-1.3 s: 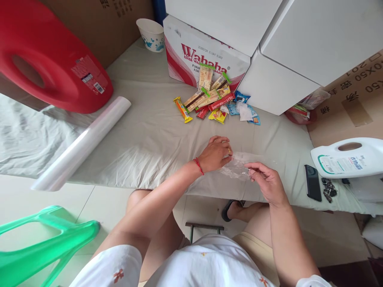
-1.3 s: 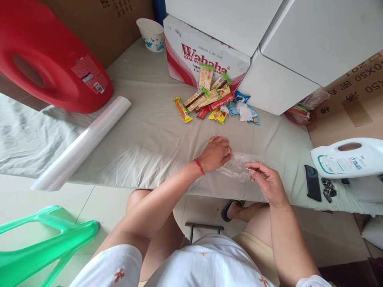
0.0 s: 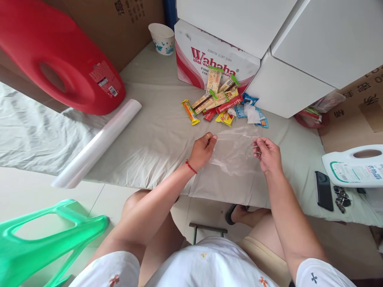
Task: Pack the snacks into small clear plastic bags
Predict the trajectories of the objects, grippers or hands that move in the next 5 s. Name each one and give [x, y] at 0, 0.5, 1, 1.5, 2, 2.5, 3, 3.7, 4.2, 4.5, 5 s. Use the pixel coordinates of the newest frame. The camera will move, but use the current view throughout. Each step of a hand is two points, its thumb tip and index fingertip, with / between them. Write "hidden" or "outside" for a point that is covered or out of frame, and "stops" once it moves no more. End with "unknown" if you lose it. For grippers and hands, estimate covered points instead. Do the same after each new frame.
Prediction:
clear plastic film sheet: [233, 151] [229, 150] [234, 150] [233, 150] [235, 150] [234, 150] [234, 150] [231, 148] [234, 148] [230, 147] [230, 144]
left hand: [217, 136]/[210, 145] [202, 137]/[199, 143] [215, 148]/[224, 131] [213, 139]/[215, 141] [222, 150]/[223, 139] [218, 143]/[220, 140] [220, 142]/[220, 144] [218, 130]/[217, 130] [226, 138]/[226, 138] [221, 129]/[220, 130] [209, 112]/[206, 119]
right hand: [256, 138]/[255, 142] [254, 145]/[255, 150] [254, 147]/[255, 151] [257, 148]/[255, 152] [255, 149]/[253, 152] [254, 150]/[252, 153] [254, 150]/[252, 153] [258, 150]/[255, 152] [256, 152]/[253, 153] [255, 151]/[252, 152] [259, 150]/[256, 151]

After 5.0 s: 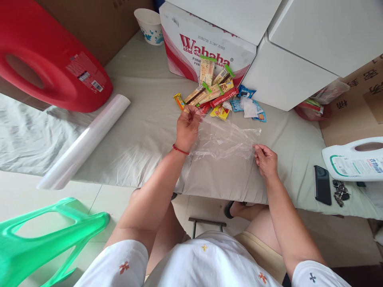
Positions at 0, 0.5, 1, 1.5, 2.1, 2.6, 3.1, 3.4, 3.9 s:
clear plastic film sheet: [224, 140] [221, 146] [228, 144] [228, 141] [228, 153] [224, 157] [227, 158] [227, 157] hidden
left hand: [200, 106]/[198, 114] [191, 113]/[182, 109] [212, 135]/[216, 135] [213, 135]/[215, 130] [214, 137]/[214, 129] [212, 141]/[216, 130] [216, 145]/[219, 136] [216, 145]/[219, 136] [212, 139]/[208, 128]
right hand: [255, 146]/[252, 147] [254, 139]/[252, 142] [253, 139]/[250, 132] [248, 159]/[242, 159] [258, 180]/[254, 176] [253, 172]/[251, 162] [251, 123]/[253, 132] [248, 124]/[252, 125] unknown

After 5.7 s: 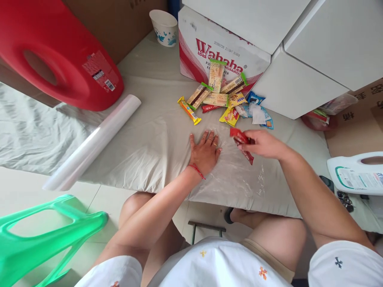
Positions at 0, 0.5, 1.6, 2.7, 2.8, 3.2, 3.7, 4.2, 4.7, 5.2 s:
pair of red snack bars: [242, 143] [235, 151] [239, 154] [232, 154] [232, 155] [233, 155] [231, 156] [232, 156] [227, 154] [226, 155]
left hand: [220, 147]/[218, 136] [215, 144]/[217, 133] [213, 144]/[217, 134] stops
right hand: [239, 145]/[246, 144] [235, 152]/[234, 147] [240, 161]/[240, 160] [226, 154]/[233, 156] [226, 153]/[233, 155] [230, 154]/[233, 155] [227, 156]/[233, 156] [239, 161]/[235, 158] [233, 160]/[231, 156] [230, 160]/[228, 156]

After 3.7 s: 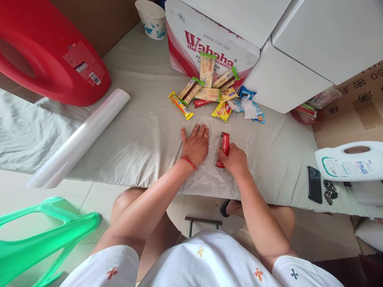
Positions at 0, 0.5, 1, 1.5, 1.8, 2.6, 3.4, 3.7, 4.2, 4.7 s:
yellow-orange snack bar: [181, 105] [181, 105] [181, 105] [181, 105] [181, 105] [181, 105] [181, 105] [185, 110] [233, 141] [221, 140]
right hand: [220, 150]/[226, 150] [231, 154]/[228, 152] [226, 153]/[223, 150] [223, 154]/[221, 150] [224, 152]/[222, 150] [222, 152]/[224, 151] [193, 120]/[197, 116] [197, 117]/[196, 114] [239, 148]/[238, 143] [221, 145]/[220, 140]

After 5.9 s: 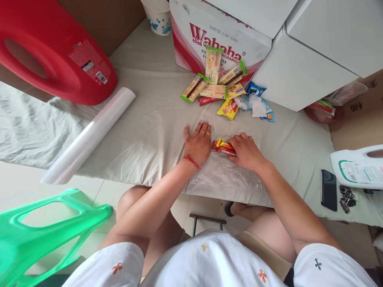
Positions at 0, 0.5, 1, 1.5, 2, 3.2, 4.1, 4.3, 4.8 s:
pair of red snack bars: [226, 150] [243, 140] [227, 146] [226, 145] [226, 145] [229, 149] stops
yellow-orange snack bar: [224, 143] [242, 135] [227, 141] [223, 140] [217, 139] [213, 139] stops
red snack stick packet: [207, 100] [207, 100] [207, 100] [207, 100] [207, 100] [203, 101] [224, 139] [226, 141] [230, 143]
right hand: [230, 154]/[228, 147] [243, 146]/[245, 146] [232, 150]/[230, 147] [226, 149]/[225, 140] [228, 153]/[224, 139] [206, 99]/[204, 100] [221, 140]/[217, 138] [222, 145]/[218, 139] [235, 121]/[232, 122]

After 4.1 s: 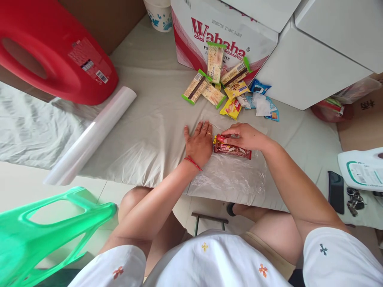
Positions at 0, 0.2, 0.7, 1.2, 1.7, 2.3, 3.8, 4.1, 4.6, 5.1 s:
clear plastic film sheet: [229, 161] [229, 161] [228, 161] [228, 161] [232, 162] [228, 165] [234, 154] [231, 151] [237, 152] [240, 152]
red snack stick packet: [227, 139] [229, 141] [233, 143] [233, 143] [233, 143] [231, 144] [233, 146] [230, 144] [237, 146] [241, 148]
left hand: [210, 136]/[214, 125] [211, 136]/[214, 125] [207, 133]/[212, 124] [197, 119]/[196, 111] [213, 129]/[208, 103] [200, 151]/[205, 155] [228, 171]/[227, 140] [205, 138]/[204, 144] [224, 143]/[231, 136] [230, 151]/[238, 140]
right hand: [224, 140]/[220, 138] [225, 145]/[221, 139] [239, 121]/[236, 122] [238, 127]/[239, 128] [242, 141]/[239, 142] [250, 158]/[246, 155] [239, 140]/[237, 143] [238, 140]/[241, 143] [238, 140]/[242, 144] [274, 130]/[264, 137]

